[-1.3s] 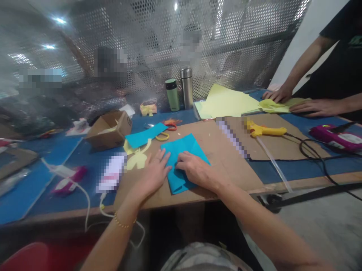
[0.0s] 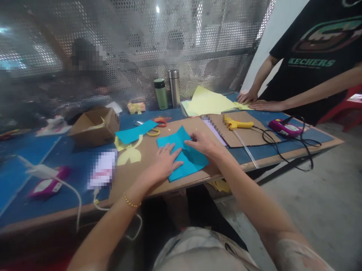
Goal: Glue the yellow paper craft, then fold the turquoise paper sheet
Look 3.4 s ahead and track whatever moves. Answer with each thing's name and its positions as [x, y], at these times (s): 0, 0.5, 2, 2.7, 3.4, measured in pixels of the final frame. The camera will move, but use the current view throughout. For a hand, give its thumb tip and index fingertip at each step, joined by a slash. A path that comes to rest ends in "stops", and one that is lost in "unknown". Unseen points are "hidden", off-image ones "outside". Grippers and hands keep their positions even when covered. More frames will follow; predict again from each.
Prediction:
turquoise paper sheet: [182, 154] [179, 157] [180, 161] stops
left hand: [182, 163]/[180, 149] [182, 163]/[179, 153] [171, 155]/[177, 150] [174, 159]/[171, 152] [174, 158]/[174, 149]
right hand: [185, 143]/[188, 143] [178, 142]/[182, 150] [192, 164]/[181, 157] stops

